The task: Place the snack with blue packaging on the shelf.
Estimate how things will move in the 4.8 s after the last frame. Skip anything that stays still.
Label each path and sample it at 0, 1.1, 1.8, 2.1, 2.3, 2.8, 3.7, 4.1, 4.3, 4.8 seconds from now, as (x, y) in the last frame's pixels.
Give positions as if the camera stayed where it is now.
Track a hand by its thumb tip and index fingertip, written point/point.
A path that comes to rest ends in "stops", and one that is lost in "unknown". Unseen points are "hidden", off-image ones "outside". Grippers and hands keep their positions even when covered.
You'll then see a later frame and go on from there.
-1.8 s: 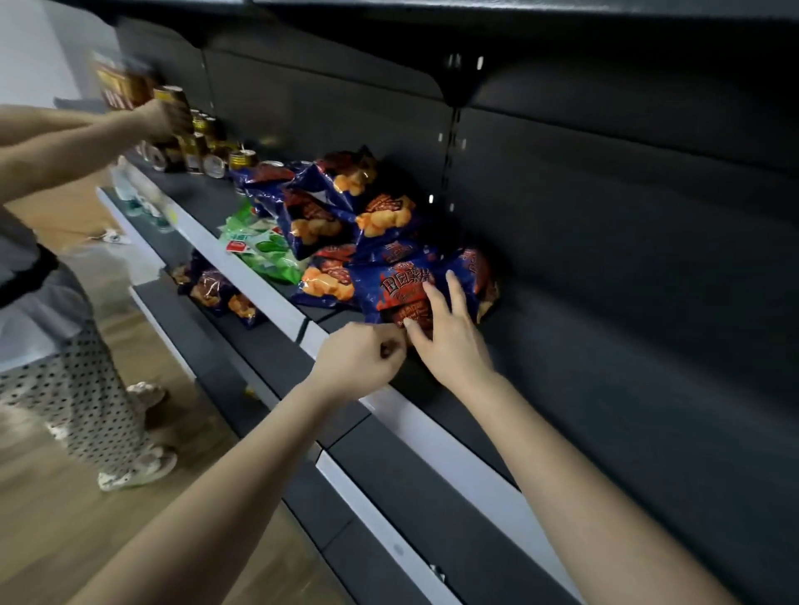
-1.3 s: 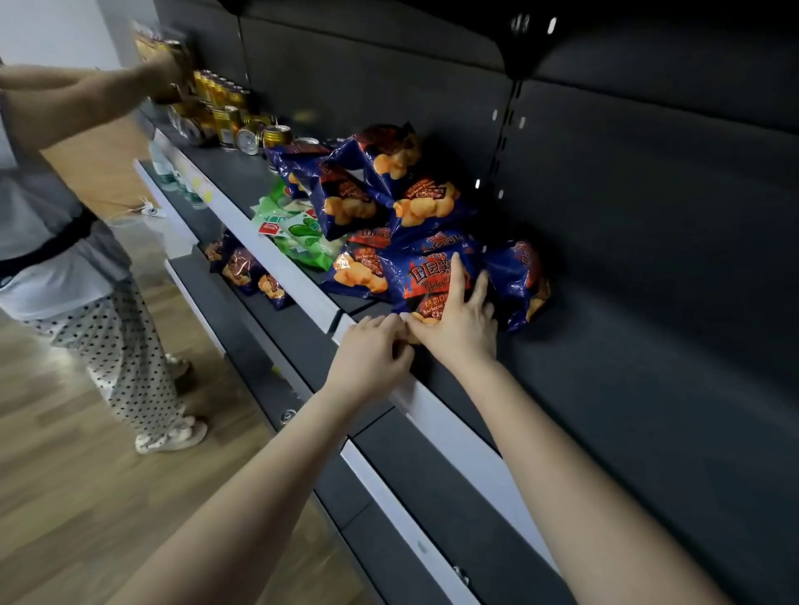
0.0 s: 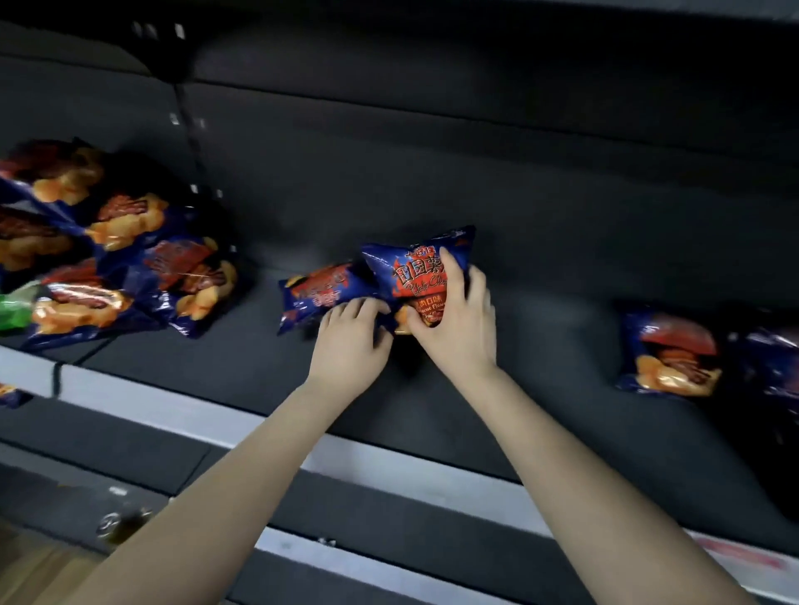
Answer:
blue chip bag: (421, 277) (693, 405) (687, 390) (696, 394) (700, 393) (707, 390) stops
left hand: (379, 331)/(384, 312) (595, 407)/(603, 392) (583, 400)/(588, 393) (583, 402)/(588, 394) (583, 403)/(588, 396) (584, 405)/(589, 399) (374, 359)/(376, 349) (257, 348)/(264, 343) (229, 341)/(238, 337) (245, 349)/(252, 344)
right hand: (409, 312)/(443, 250) (691, 427)/(742, 380) (630, 395)/(702, 351) (647, 393)/(729, 354) (653, 387)/(725, 353) (645, 382)/(720, 348) (402, 309)/(418, 265) (280, 280)/(293, 238) (274, 299)/(294, 259) (272, 319)/(287, 273)

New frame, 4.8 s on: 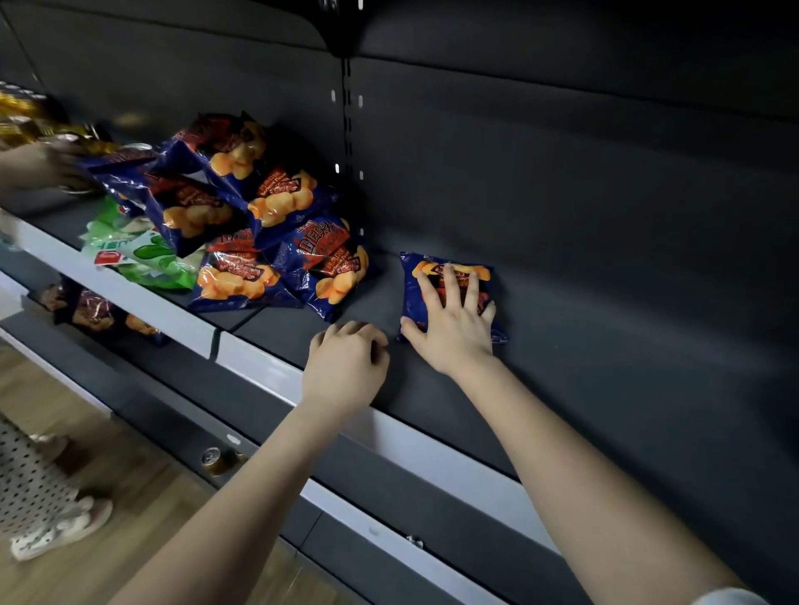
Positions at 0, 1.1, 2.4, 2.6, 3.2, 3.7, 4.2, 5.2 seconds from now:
blue chip bag: (449, 294) (503, 357) (651, 425) (657, 432) outside outside outside outside
left hand: (379, 344)/(383, 339) (507, 309)/(505, 290) (625, 368)/(623, 364) (642, 378)/(635, 372) outside outside outside outside
right hand: (403, 315)/(422, 267) (557, 414)/(509, 364) (615, 457)/(672, 376) (610, 466)/(667, 383) outside outside outside outside

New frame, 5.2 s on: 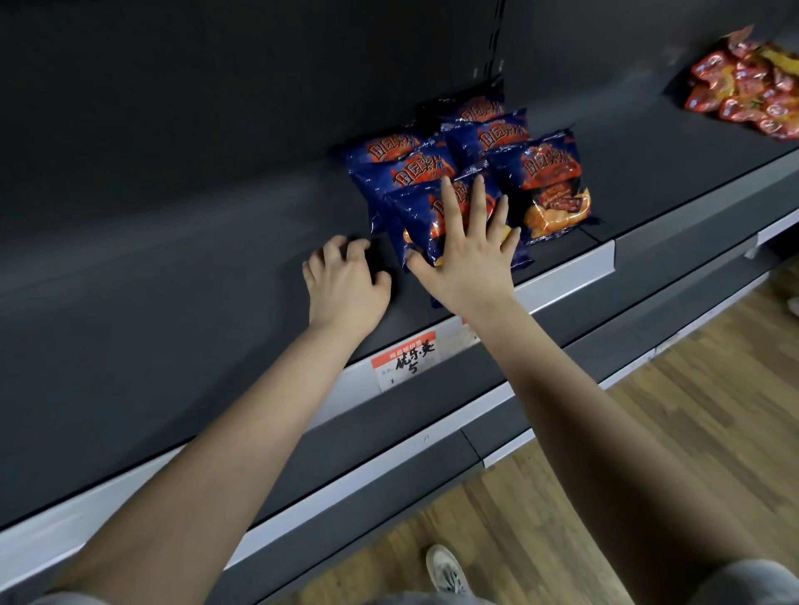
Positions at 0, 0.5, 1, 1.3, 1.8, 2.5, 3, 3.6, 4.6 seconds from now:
left hand: (376, 270)/(362, 238) (374, 270)/(364, 242) (321, 255)/(309, 229) (159, 293)/(135, 265) outside outside outside outside outside
right hand: (409, 247)/(450, 177) (408, 254)/(445, 181) (333, 258)/(341, 200) (209, 287)/(211, 236) outside outside unknown

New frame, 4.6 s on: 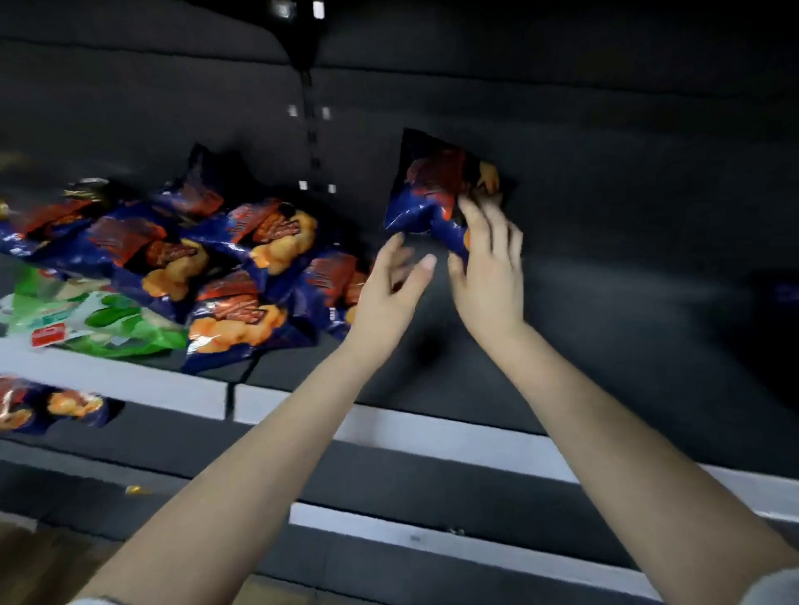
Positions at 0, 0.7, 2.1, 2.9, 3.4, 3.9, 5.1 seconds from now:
blue chip bag: (439, 190) (714, 318) (718, 299) (718, 300) (754, 300) stops
left hand: (433, 259)/(413, 238) (710, 325)/(682, 299) (654, 340)/(629, 311) (656, 341)/(627, 312) (641, 329)/(607, 303) (483, 319)/(462, 300) (302, 325)/(285, 301)
right hand: (457, 254)/(464, 199) (665, 357)/(766, 294) (664, 306)/(731, 268) (654, 308)/(728, 267) (658, 268)/(685, 229) (487, 271)/(500, 227) (311, 321)/(327, 259)

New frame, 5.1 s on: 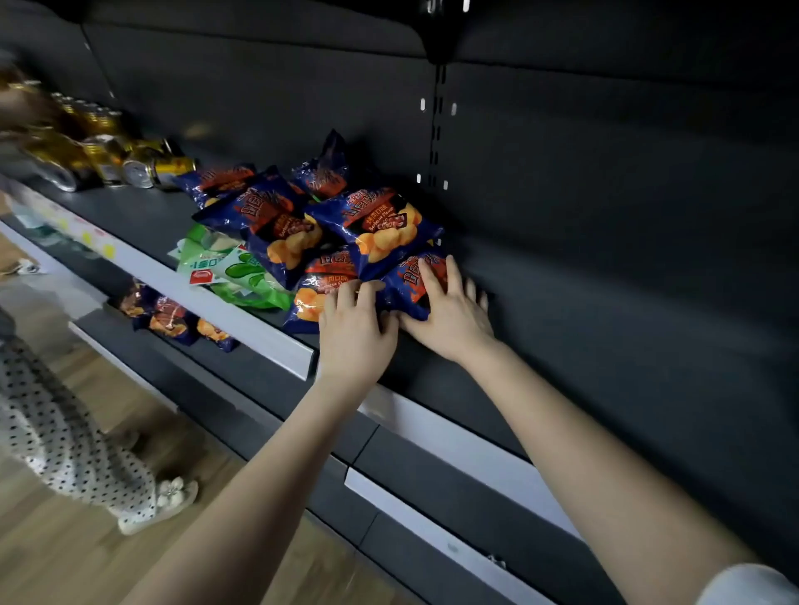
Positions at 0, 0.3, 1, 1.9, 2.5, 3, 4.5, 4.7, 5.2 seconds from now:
blue chip bag: (427, 284) (426, 291) (611, 285) outside outside outside outside stops
left hand: (384, 314)/(375, 287) (382, 318)/(375, 294) (526, 347)/(526, 316) outside outside outside (496, 368)/(492, 342) (422, 369)/(418, 345) (355, 355)/(352, 334)
right hand: (394, 311)/(423, 254) (401, 314)/(440, 250) (584, 320)/(669, 262) outside outside outside (529, 329)/(541, 292) (437, 317)/(446, 281) (351, 264)/(363, 220)

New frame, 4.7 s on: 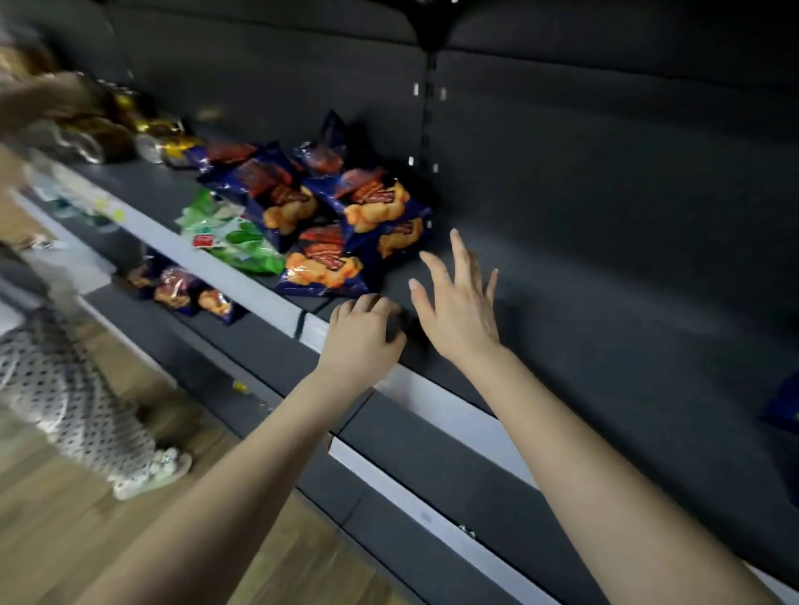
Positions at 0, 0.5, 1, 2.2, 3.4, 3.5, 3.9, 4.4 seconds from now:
blue chip bag: (370, 200) (370, 200) (358, 199) (669, 253) outside outside outside outside
left hand: (397, 330)/(396, 309) (337, 316)/(336, 298) (340, 318)/(335, 307) (592, 360)/(597, 359) (784, 468)/(794, 462) (785, 469)/(795, 463) (790, 457)/(791, 454) (791, 448)/(781, 451)
right hand: (413, 281)/(424, 251) (338, 231)/(352, 192) (332, 235)/(353, 182) (666, 289)/(735, 227) outside outside outside outside

